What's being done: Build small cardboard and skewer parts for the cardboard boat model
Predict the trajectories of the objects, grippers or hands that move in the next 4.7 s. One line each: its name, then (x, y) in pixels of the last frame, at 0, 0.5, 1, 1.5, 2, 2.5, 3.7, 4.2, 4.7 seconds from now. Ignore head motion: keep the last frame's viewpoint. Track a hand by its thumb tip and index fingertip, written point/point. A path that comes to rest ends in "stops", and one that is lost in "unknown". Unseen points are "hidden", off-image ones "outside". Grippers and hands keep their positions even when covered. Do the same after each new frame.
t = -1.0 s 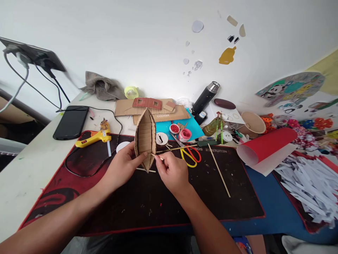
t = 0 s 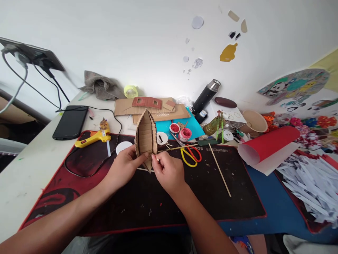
short wooden skewer piece: (157, 157) (156, 154) (155, 153) (152, 155) (151, 151) (152, 154) (152, 152) (150, 154) (146, 154)
left hand: (152, 152)/(150, 151) (150, 149)/(148, 145) (151, 149)/(151, 143) (152, 152)/(151, 145) (151, 151)/(150, 148) (153, 153)/(152, 149) (153, 153)/(152, 149) (150, 154)/(150, 152) (147, 155)/(147, 150)
right hand: (154, 155)/(156, 163) (153, 158)/(154, 154) (157, 155)/(152, 152) (154, 156)/(149, 155) (157, 154)/(155, 158) (153, 154)/(155, 161) (158, 152)/(155, 147) (150, 153)/(146, 154) (147, 155)/(142, 155)

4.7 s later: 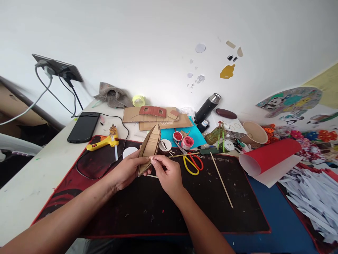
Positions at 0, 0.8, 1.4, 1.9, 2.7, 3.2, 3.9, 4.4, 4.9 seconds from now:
cardboard boat hull: (149, 148) (150, 146) (151, 147) (154, 150) (154, 151) (150, 149) (147, 147) (142, 143) (143, 143)
short wooden skewer piece: (152, 159) (153, 159) (152, 160) (155, 164) (154, 164) (153, 158) (147, 157) (145, 151) (147, 149)
left hand: (153, 160)/(153, 156) (154, 158)/(153, 155) (155, 159)/(153, 157) (157, 163)/(156, 160) (157, 163)/(156, 161) (153, 160)/(152, 158) (150, 158)/(148, 156) (146, 153)/(145, 150) (146, 149)/(145, 149)
right hand: (153, 160)/(148, 160) (155, 155)/(157, 160) (157, 154)/(159, 161) (163, 149)/(163, 158) (162, 149)/(163, 158) (159, 153)/(155, 152) (150, 155)/(146, 158) (157, 153)/(152, 155) (152, 158)/(148, 153)

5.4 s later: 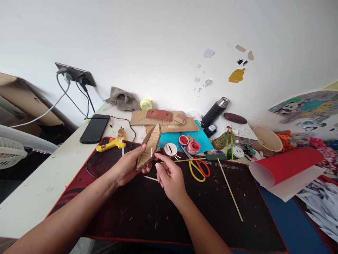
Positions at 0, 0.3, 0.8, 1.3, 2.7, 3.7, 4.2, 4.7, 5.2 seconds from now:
cardboard boat hull: (149, 146) (147, 144) (146, 142) (146, 143) (154, 150) stops
short wooden skewer piece: (152, 152) (149, 150) (148, 149) (148, 149) (155, 160) stops
short wooden skewer piece: (153, 178) (153, 178) (153, 181) (163, 167) (158, 159) (158, 160) stops
left hand: (149, 146)/(152, 155) (145, 144)/(151, 150) (144, 142)/(150, 149) (144, 143)/(151, 149) (155, 150)/(154, 160) stops
right hand: (156, 163)/(153, 154) (159, 165)/(154, 161) (160, 183)/(159, 183) (164, 172)/(166, 177) (164, 163)/(160, 162) (163, 165)/(160, 165) stops

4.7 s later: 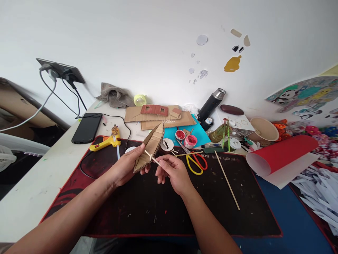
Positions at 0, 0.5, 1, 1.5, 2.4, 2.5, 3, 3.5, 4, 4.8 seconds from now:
cardboard boat hull: (150, 147) (150, 147) (150, 148) (150, 147) (150, 147) (150, 147) (150, 148) (140, 136) (146, 141) (151, 144)
short wooden skewer piece: (151, 158) (151, 159) (151, 159) (151, 159) (151, 158) (151, 158) (151, 159) (145, 150) (150, 155) (154, 161)
short wooden skewer piece: (152, 157) (152, 158) (152, 158) (152, 159) (153, 159) (153, 159) (152, 159) (148, 174) (146, 185) (146, 185)
left hand: (150, 146)/(151, 157) (150, 146)/(151, 157) (150, 146)/(151, 158) (150, 146)/(151, 157) (149, 144)/(151, 158) (149, 144)/(151, 158) (150, 145)/(151, 158) (133, 137)/(142, 138) (141, 140)/(149, 142) (150, 149)/(150, 147)
right hand: (159, 160)/(156, 161) (159, 160)/(156, 162) (159, 160)/(156, 162) (159, 160)/(156, 162) (160, 161)/(156, 163) (160, 160)/(156, 162) (159, 161)/(156, 163) (156, 177)/(153, 176) (158, 169)/(156, 165) (156, 163)/(149, 159)

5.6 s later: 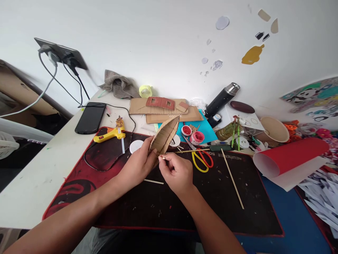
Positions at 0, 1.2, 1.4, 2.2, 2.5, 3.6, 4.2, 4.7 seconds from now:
cardboard boat hull: (163, 138) (161, 140) (161, 140) (160, 140) (156, 137) (159, 139) (154, 137) (152, 140)
short wooden skewer piece: (163, 157) (163, 162) (162, 161) (162, 164) (164, 162) (167, 161) stops
left hand: (157, 149)/(158, 140) (155, 147)/(156, 139) (155, 146)/(157, 140) (154, 147)/(154, 138) (153, 146)/(155, 138) (155, 147)/(157, 141) (147, 142)/(147, 145) (156, 151)/(153, 153)
right hand: (161, 157)/(159, 161) (164, 158)/(163, 164) (164, 158)/(162, 164) (162, 160)/(163, 169) (165, 160)/(164, 168) (169, 158)/(170, 169) (172, 156)/(174, 168) (170, 157)/(173, 168)

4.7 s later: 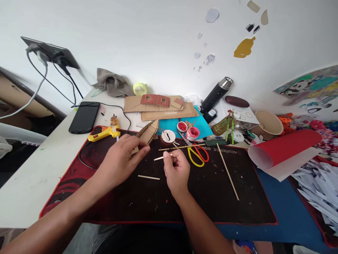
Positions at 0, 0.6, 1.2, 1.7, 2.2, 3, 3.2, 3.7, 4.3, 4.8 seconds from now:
cardboard boat hull: (146, 135) (146, 135) (146, 135) (146, 135) (145, 138) (151, 129) (152, 131) stops
short wooden skewer piece: (163, 157) (160, 161) (162, 161) (159, 167) (156, 167) (159, 153) (158, 153) (157, 156) (157, 157) (155, 160)
left hand: (150, 147)/(148, 149) (151, 159)/(153, 160) (149, 157)/(152, 161) (128, 113)/(128, 118) (145, 141)/(137, 140) (148, 140)/(145, 134) (149, 142)/(144, 139) (144, 143)/(143, 139) (143, 143)/(140, 139) (145, 142)/(143, 140)
right hand: (165, 153)/(168, 163) (160, 158)/(161, 167) (163, 157)/(166, 169) (161, 162)/(167, 174) (157, 162)/(162, 173) (163, 148)/(165, 159) (160, 149)/(163, 159) (157, 154)/(157, 162) (157, 155)/(158, 166) (155, 159)/(154, 167)

